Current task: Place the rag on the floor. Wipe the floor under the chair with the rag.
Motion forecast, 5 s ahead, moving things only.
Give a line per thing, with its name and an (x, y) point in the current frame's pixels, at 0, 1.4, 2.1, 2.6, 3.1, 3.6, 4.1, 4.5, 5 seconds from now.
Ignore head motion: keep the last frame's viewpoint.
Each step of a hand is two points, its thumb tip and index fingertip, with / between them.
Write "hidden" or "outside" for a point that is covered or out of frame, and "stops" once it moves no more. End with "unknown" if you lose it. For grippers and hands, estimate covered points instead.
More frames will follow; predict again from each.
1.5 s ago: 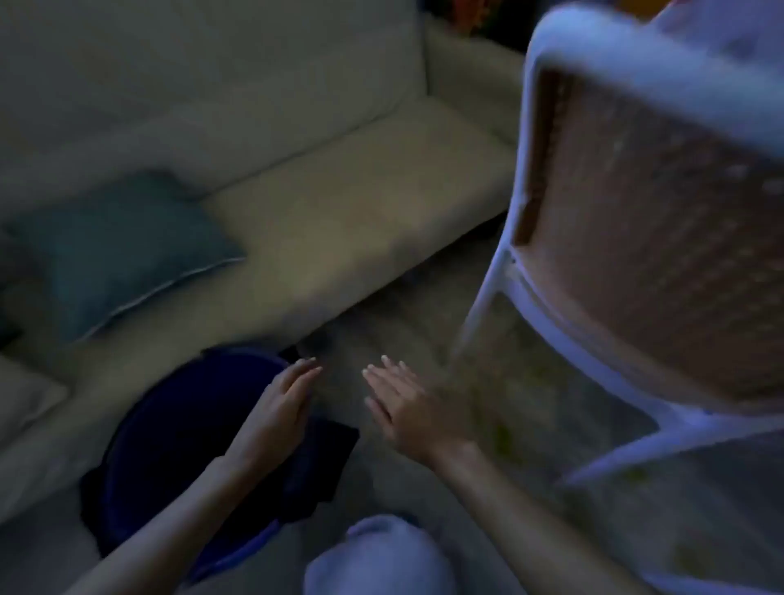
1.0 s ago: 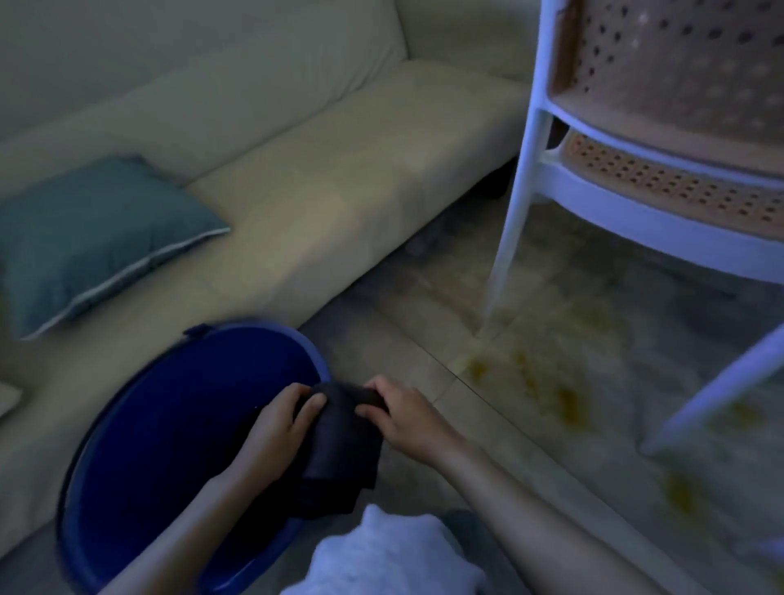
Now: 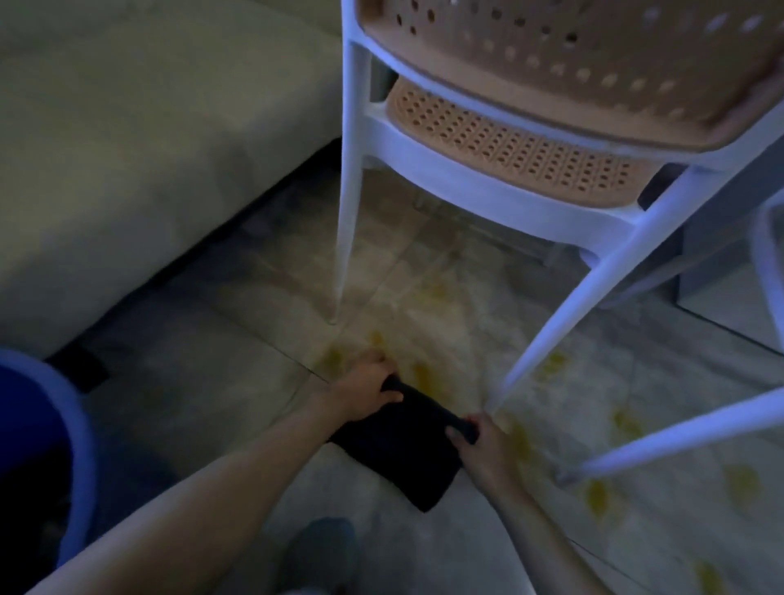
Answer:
black rag with hanging loop: (404, 442) (388, 429) (364, 376) (402, 278) (445, 293) (355, 280) (437, 267) (367, 296) (369, 357)
left hand: (403, 393)/(391, 378) (269, 404)/(254, 379) (294, 355)/(284, 339) (308, 366)/(293, 339) (309, 367)/(294, 343) (309, 365)/(295, 341) (309, 367)/(293, 343) (309, 365)/(293, 342) (300, 358)/(289, 340)
right hand: (445, 429)/(455, 429) (365, 441)/(372, 417) (349, 389)/(350, 359) (380, 280)/(400, 264) (427, 302)/(438, 284) (339, 293)/(343, 272) (416, 263)/(438, 255) (354, 306)/(354, 286) (343, 369)/(360, 342)

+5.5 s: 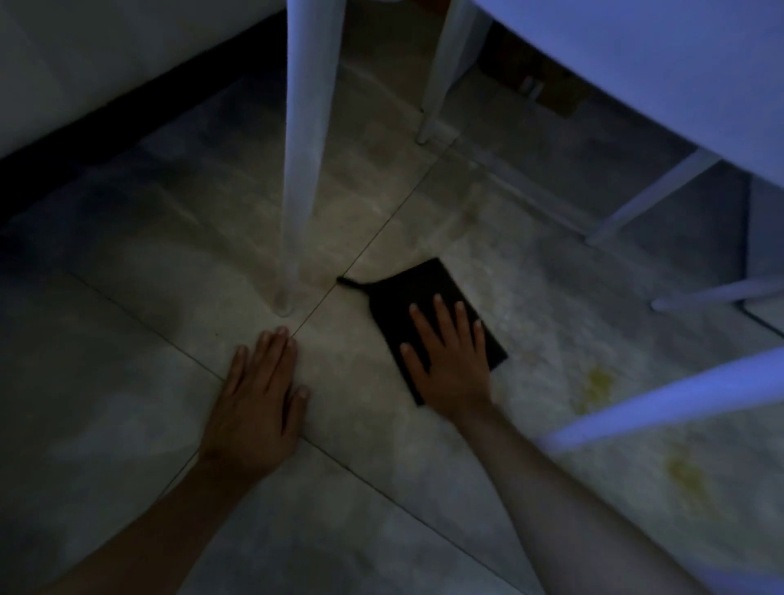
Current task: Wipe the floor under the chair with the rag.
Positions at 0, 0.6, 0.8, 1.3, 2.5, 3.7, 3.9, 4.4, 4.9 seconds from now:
black rag with hanging loop: (432, 329) (426, 426) (406, 446) (461, 262) (492, 287) (568, 480) (625, 416) (557, 416) (533, 324)
left hand: (300, 387)/(287, 343) (301, 391)/(288, 346) (300, 390)/(285, 345) (302, 389)/(288, 343) (301, 387)/(288, 341) (417, 448)/(418, 399) stops
right hand: (409, 347)/(418, 311) (389, 434)/(431, 409) (371, 444)/(412, 419) (423, 262)/(446, 241) (455, 275)/(485, 264) (543, 468)/(560, 449) (609, 399)/(636, 395) (536, 446)/(541, 402) (510, 338)/(517, 307)

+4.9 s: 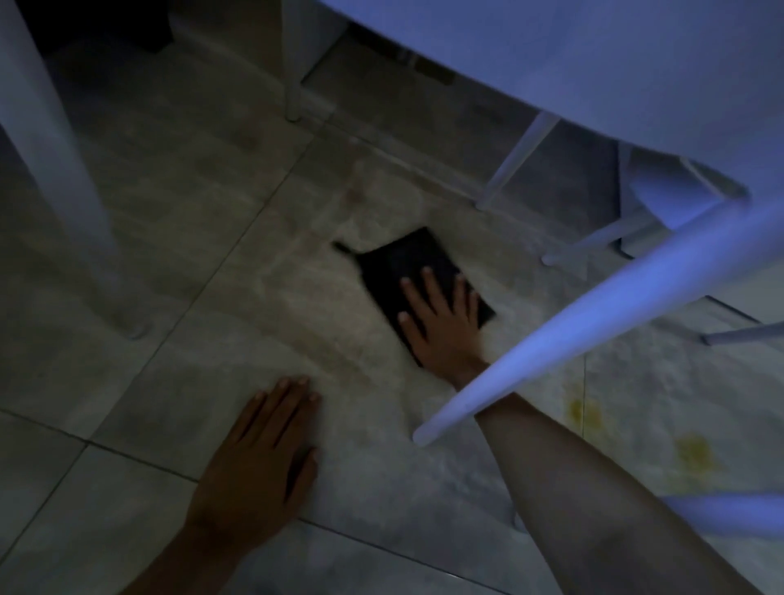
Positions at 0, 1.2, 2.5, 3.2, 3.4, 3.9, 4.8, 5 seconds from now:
black rag with hanging loop: (426, 294) (350, 399) outside (617, 421) (632, 381) (614, 503) (611, 409) (580, 361)
left hand: (313, 448)/(312, 396) (256, 438)/(255, 394) (453, 572)/(463, 512) (497, 483)/(495, 435) (492, 481)/(492, 434) (483, 476)/(479, 427) stops
right hand: (404, 312)/(409, 279) (320, 416)/(344, 377) outside (589, 442)/(604, 415) (600, 368)/(622, 361) (607, 536)/(598, 498) (584, 428)/(587, 397) (551, 370)/(563, 342)

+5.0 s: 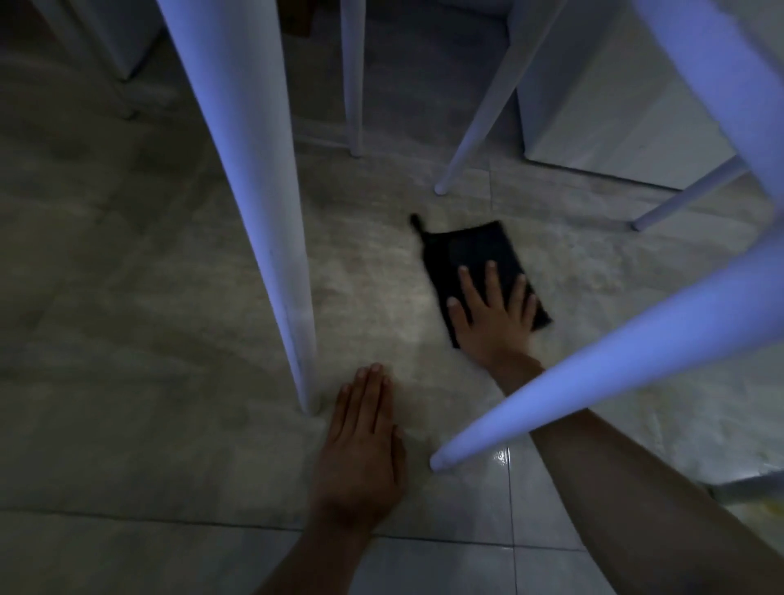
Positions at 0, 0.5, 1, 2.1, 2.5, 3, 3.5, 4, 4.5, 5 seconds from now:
black rag with hanging loop: (483, 283) (558, 453) outside (688, 356) (532, 337) (576, 379) (634, 482) outside (777, 495) outside
left hand: (389, 428)/(382, 380) (358, 494)/(361, 436) outside/(405, 552) (506, 492)/(499, 430) (509, 490)/(496, 430) (509, 491)/(497, 431) (514, 491)/(500, 429) (525, 486)/(505, 430) stops
right hand: (453, 301)/(464, 269) (542, 492)/(538, 442) outside/(513, 579) (649, 347)/(674, 338) (518, 371)/(520, 329) (536, 398)/(557, 364) (605, 516)/(626, 472) (763, 587)/outside (768, 529)/(764, 485) outside

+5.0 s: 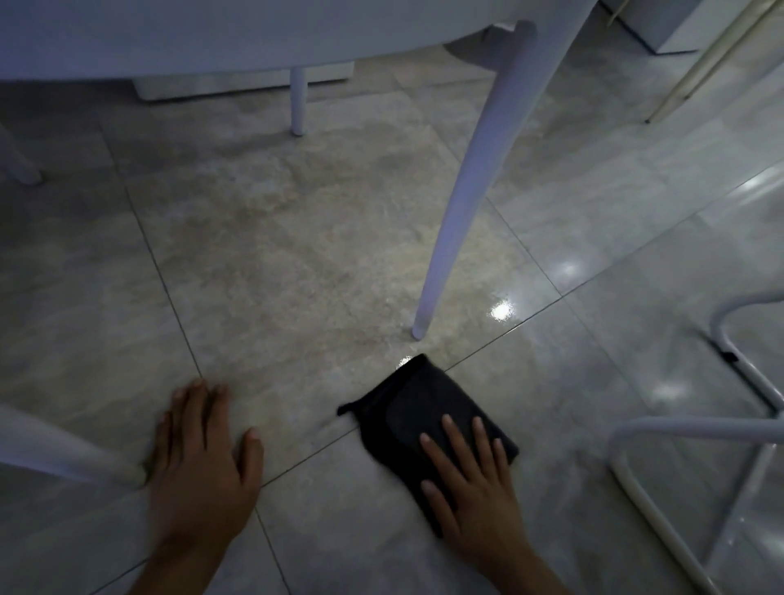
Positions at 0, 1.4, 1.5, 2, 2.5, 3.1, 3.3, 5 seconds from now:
black rag with hanging loop: (434, 439) (349, 286) (320, 335) (321, 350) (358, 244) (338, 357) (310, 255) (326, 288)
left hand: (245, 434)/(212, 394) (245, 434)/(214, 392) (241, 433)/(214, 393) (234, 435)/(211, 395) (235, 434)/(215, 395) (236, 432)/(215, 393) (237, 433)/(215, 392) (61, 531)/(28, 481)
right hand: (427, 481)/(425, 436) (319, 319)/(338, 285) (303, 384)/(313, 338) (304, 397)/(310, 349) (325, 271)/(341, 243) (305, 397)/(324, 349) (273, 279)/(295, 245) (284, 298)/(314, 267)

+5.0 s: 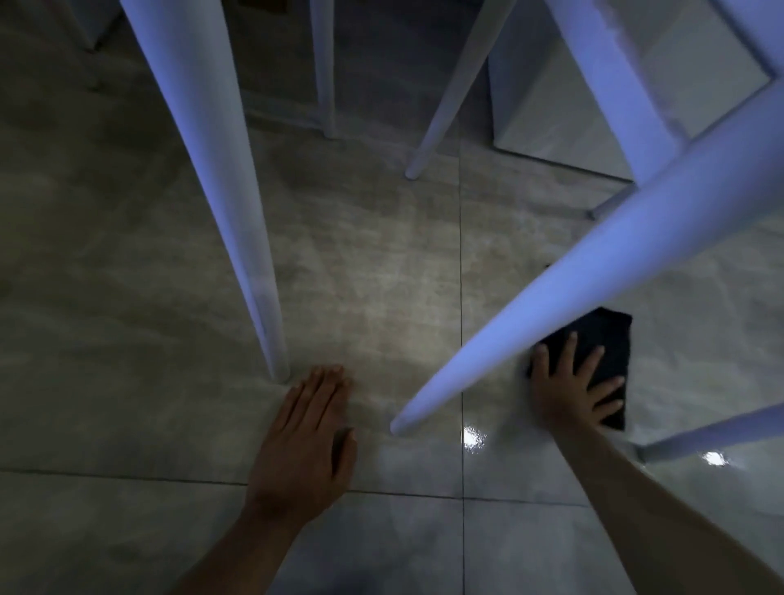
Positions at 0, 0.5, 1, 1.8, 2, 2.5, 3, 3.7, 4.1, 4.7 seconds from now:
black rag with hanging loop: (582, 364) (424, 308) (539, 487) (337, 493) (311, 461) (394, 270) (337, 401) (353, 256) (350, 328) (173, 501)
left hand: (347, 431)/(343, 381) (344, 433)/(343, 382) (347, 432)/(344, 383) (188, 439)/(211, 388) (167, 439)/(170, 381) (168, 435)/(161, 376) (170, 431)/(162, 371) (170, 435)/(162, 375) (169, 436)/(161, 375) (44, 413)/(33, 373)
right hand: (542, 351)/(574, 338) (405, 351)/(410, 313) (491, 505)/(513, 479) (276, 568)/(325, 489) (259, 525)/(304, 454) (354, 274)/(392, 256) (298, 419)/(338, 391) (318, 254)/(369, 240) (311, 345)/(337, 308) (128, 511)/(168, 452)

